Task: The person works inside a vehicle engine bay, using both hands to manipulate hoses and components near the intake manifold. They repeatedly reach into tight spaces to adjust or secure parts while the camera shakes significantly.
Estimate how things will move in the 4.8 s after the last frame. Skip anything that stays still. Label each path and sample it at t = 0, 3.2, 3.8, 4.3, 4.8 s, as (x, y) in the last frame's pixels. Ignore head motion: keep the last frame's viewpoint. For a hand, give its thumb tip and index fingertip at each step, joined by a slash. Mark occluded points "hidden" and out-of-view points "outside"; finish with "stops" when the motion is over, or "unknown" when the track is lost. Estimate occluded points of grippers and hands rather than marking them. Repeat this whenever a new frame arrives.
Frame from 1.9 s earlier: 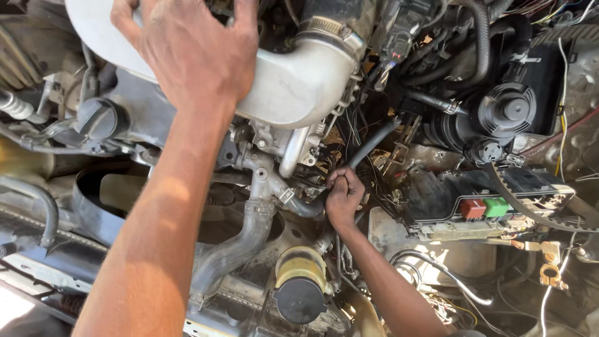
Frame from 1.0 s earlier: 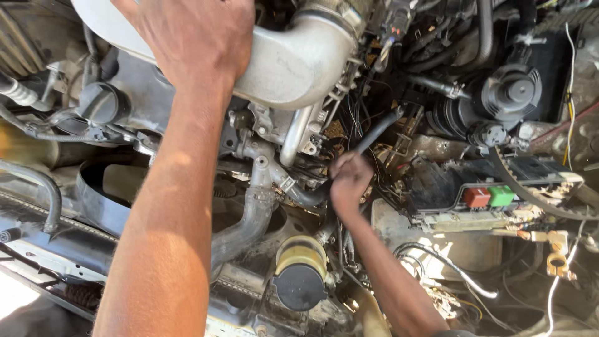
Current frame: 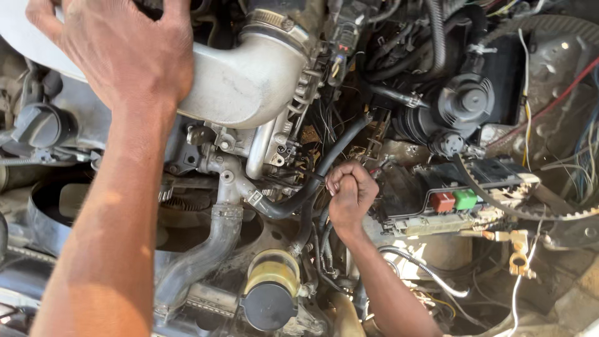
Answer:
thin dark metal wrench: (315, 177) (310, 158) (283, 177) hidden hidden
right hand: (345, 175)/(335, 180) (351, 133)/(349, 132) (312, 169)/(312, 171) (302, 177)/(293, 179) (305, 177)/(299, 180)

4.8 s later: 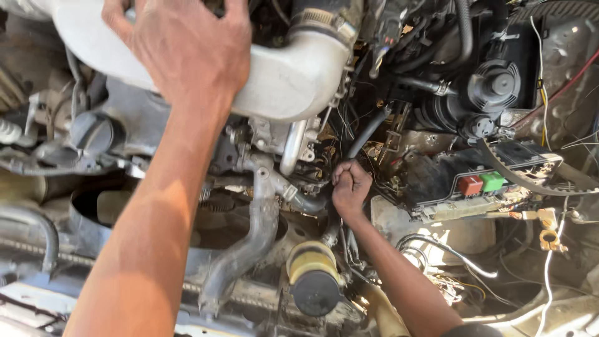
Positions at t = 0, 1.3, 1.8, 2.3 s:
left hand: outside outside/(217, 8) outside/(216, 13) outside/(209, 14)
right hand: (345, 164)/(339, 167) (379, 165)/(372, 169) (383, 163)/(375, 167) (376, 163)/(372, 166)

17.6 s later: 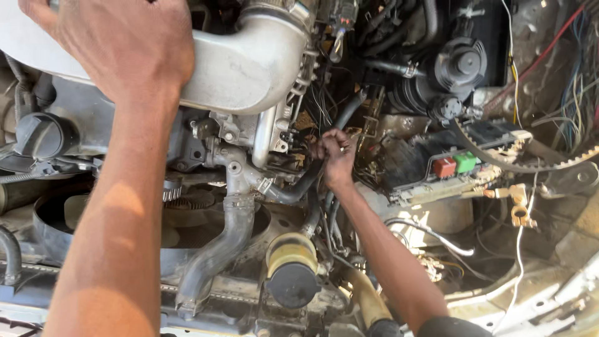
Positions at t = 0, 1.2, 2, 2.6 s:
thin dark metal wrench: (307, 150) (302, 161) (318, 145) (297, 145)
right hand: (328, 135)/(325, 141) (337, 152)/(334, 163) (359, 150)/(360, 164) (328, 135)/(328, 152)

